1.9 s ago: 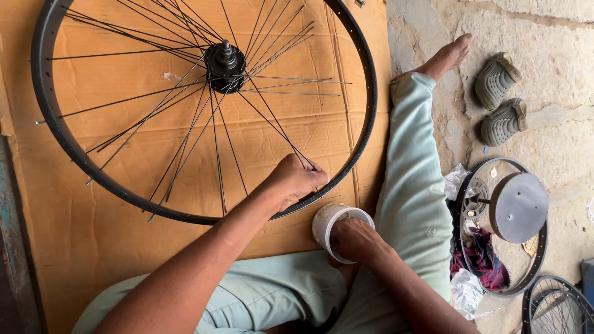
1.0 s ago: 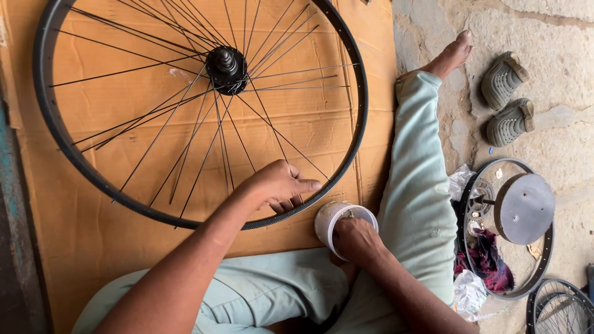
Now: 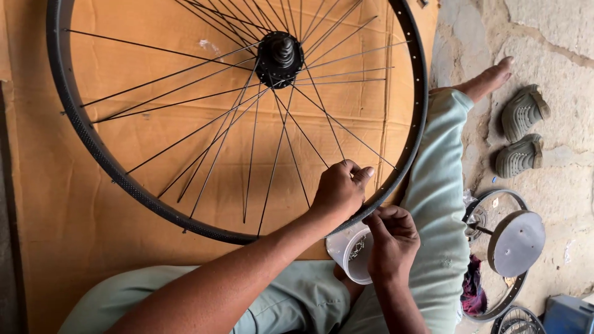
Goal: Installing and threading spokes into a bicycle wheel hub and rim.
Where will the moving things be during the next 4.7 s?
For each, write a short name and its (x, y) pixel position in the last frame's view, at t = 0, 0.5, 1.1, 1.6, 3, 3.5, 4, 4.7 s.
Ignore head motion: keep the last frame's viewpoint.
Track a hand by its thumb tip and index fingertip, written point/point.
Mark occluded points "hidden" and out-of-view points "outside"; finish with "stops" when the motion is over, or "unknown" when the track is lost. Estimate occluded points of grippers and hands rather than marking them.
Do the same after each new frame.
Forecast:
black spoked bicycle wheel: (274, 62) (272, 63) (268, 61) (274, 62) (306, 63) (273, 105) (292, 53) (294, 51)
left hand: (372, 167)/(360, 180) (371, 168)/(359, 185) (366, 199)/(351, 184) (364, 202)/(348, 185) (385, 202)/(368, 184) (370, 219)/(358, 204) (373, 189)/(355, 174) (316, 210)/(301, 200)
right hand: (372, 213)/(377, 211) (368, 215)/(376, 213) (361, 217)/(366, 214) (363, 219)/(367, 212) outside/(574, 247) unknown

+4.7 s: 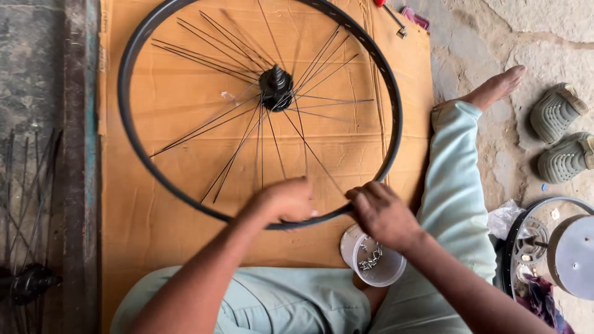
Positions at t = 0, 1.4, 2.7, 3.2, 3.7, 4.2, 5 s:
black spoked bicycle wheel: (273, 93) (272, 101) (257, 99) (258, 91) (260, 96) (257, 94) (256, 93)
left hand: (314, 216)/(302, 209) (291, 159)/(295, 150) (331, 185)/(338, 191) (338, 174)/(344, 181) (340, 177)/(344, 186) (335, 183)/(327, 195) (333, 182)/(326, 194)
right hand: (352, 212)/(350, 194) (306, 87)/(301, 90) (356, 241)/(350, 234) (361, 200)/(361, 193) (358, 196)/(365, 189) (349, 199)/(350, 193) (347, 231)/(345, 219)

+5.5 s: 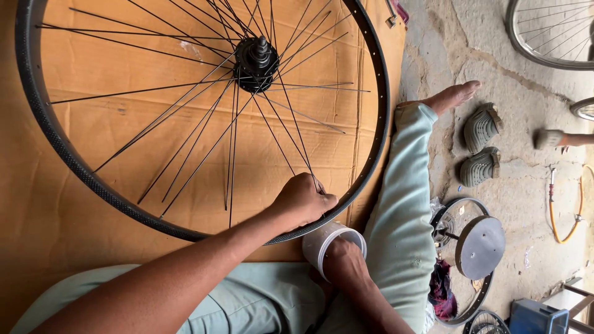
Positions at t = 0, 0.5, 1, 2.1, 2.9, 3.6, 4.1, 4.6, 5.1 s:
black spoked bicycle wheel: (250, 67) (251, 61) (237, 68) (243, 62) (243, 61) (255, 60) (271, 71) (275, 70) (269, 95)
left hand: (332, 200)/(319, 211) (340, 188)/(312, 176) (333, 187)/(324, 200) (326, 210)/(318, 205) (335, 202)/(318, 205) (342, 205)/(323, 210) (331, 229)/(324, 226) (287, 229)/(280, 230) (268, 257)/(255, 255)
right hand: (319, 266)/(314, 242) (361, 213)/(354, 217) (378, 203)/(377, 201) (336, 214)/(335, 208) (331, 221)/(335, 211) (336, 226)/(339, 217) (369, 224)/(371, 190) (341, 235)/(332, 210) (326, 266)/(310, 252)

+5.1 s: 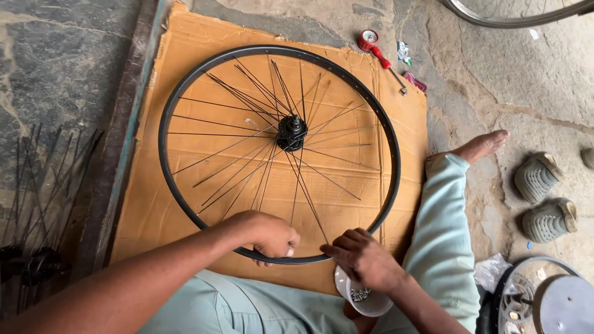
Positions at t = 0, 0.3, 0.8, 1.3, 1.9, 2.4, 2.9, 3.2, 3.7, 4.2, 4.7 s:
black spoked bicycle wheel: (289, 137) (298, 142) (298, 140) (294, 142) (286, 133) (286, 133) (292, 133) (286, 126) (281, 132) (281, 121) (282, 118)
left hand: (293, 254)/(284, 255) (302, 190)/(298, 193) (293, 166)/(298, 172) (298, 167)/(301, 171) (297, 159)/(302, 160) (297, 159)/(302, 160) (316, 187)/(321, 185) (324, 210)/(332, 209) (339, 207)/(343, 210) (341, 190)/(346, 195) (337, 187)/(341, 187)
right hand: (337, 260)/(322, 246) (282, 271)/(273, 256) (324, 162)/(328, 164) (318, 146)/(312, 147) (318, 131)/(322, 137) (328, 155)/(330, 159) (322, 228)/(312, 218) (357, 263)/(352, 257) (331, 261)/(329, 247) (357, 241)/(357, 234) (363, 213)/(360, 207)

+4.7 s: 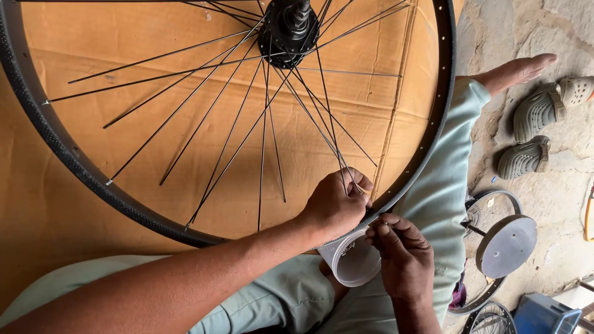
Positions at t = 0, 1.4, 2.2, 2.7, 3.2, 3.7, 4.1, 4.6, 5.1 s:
black spoked bicycle wheel: (282, 35) (283, 37) (286, 37) (287, 46) (288, 64) (271, 41) (267, 39) stops
small silver spoke nipple: hidden hidden hidden hidden hidden (374, 231) (380, 218) (368, 222) hidden
left hand: (362, 192)/(367, 190) (370, 205)/(363, 199) (367, 211)/(356, 198) (371, 217)/(360, 203) (336, 205)/(321, 202) (361, 194)/(345, 209) (369, 193)/(351, 212) (367, 192)/(355, 208) (365, 194)/(353, 207)
right hand: (387, 229)/(384, 219) (371, 222)/(371, 214) (357, 253)/(359, 244) (345, 250)/(346, 243) (341, 259)/(344, 252) (380, 236)/(377, 227) (380, 225)/(390, 226) (370, 226)/(378, 231) (362, 220)/(372, 223)

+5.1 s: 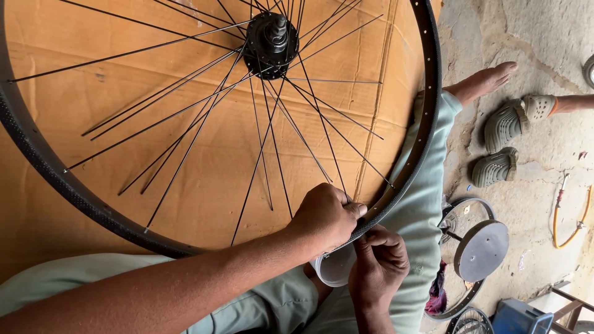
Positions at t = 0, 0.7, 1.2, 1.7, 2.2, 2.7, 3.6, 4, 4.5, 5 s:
black spoked bicycle wheel: (265, 47) (266, 52) (265, 49) (265, 49) (268, 50) (269, 43) (278, 59) (307, 9) (280, 43) (282, 52)
left hand: (363, 208)/(350, 221) (358, 198)/(348, 197) (354, 205)/(349, 204) (355, 215)/(344, 211) (361, 213)/(346, 209) (369, 215)/(347, 218) (293, 215)/(291, 212) (328, 158)/(314, 158) (267, 136)/(279, 129) (277, 130)/(286, 123)
right hand: (360, 235)/(369, 237) (363, 229)/(368, 221) (358, 229)/(361, 220) (355, 227)/(359, 218) (354, 229)/(358, 220) (396, 225)/(400, 218) (329, 269)/(310, 243) (253, 239)/(261, 229) (272, 266)/(255, 238) (337, 129)/(336, 118)

